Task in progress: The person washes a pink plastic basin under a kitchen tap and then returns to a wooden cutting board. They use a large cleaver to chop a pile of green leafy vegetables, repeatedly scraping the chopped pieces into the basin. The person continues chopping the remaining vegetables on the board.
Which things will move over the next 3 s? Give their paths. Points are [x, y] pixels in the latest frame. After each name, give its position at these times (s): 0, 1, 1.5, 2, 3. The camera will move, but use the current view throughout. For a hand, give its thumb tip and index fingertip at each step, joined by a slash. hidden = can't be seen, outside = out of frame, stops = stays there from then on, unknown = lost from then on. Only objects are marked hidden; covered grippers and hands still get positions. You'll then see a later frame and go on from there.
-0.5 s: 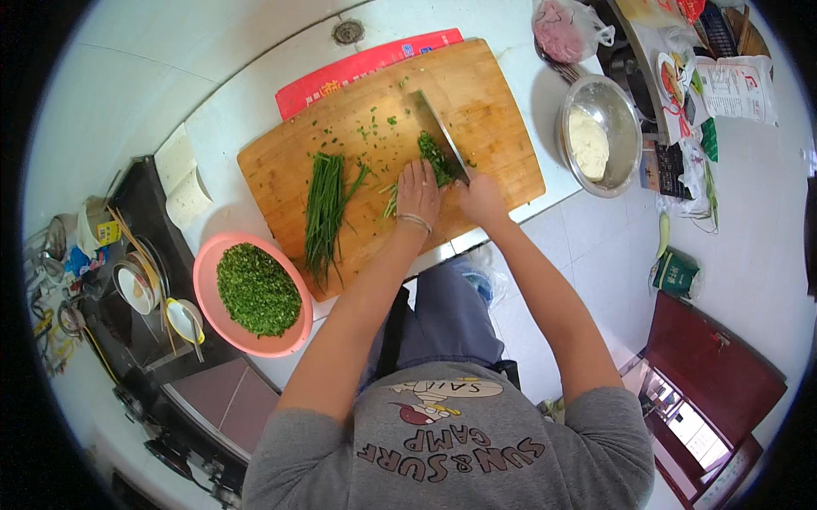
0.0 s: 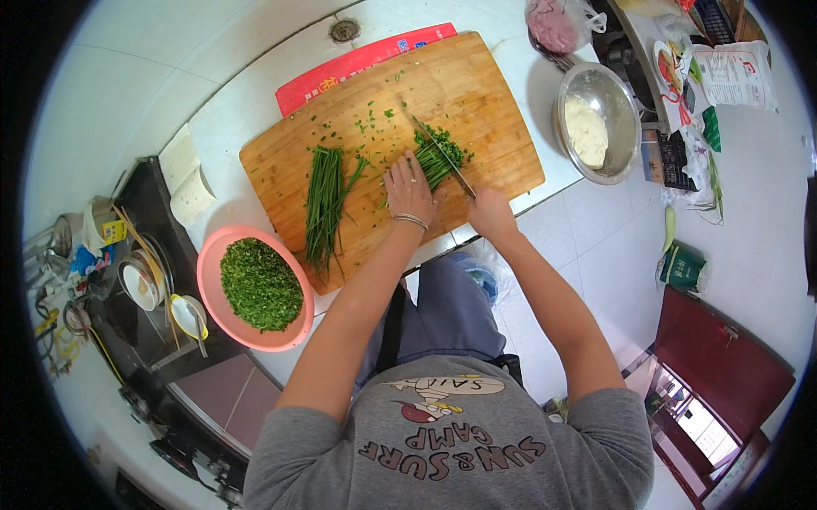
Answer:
large steel cleaver: [438, 147] [430, 148] [431, 137] [411, 138] [435, 158]
right hand: [472, 200]/[475, 198] [468, 200]/[470, 196] [462, 186]/[463, 183] [447, 182]/[451, 180] [466, 202]/[472, 201]

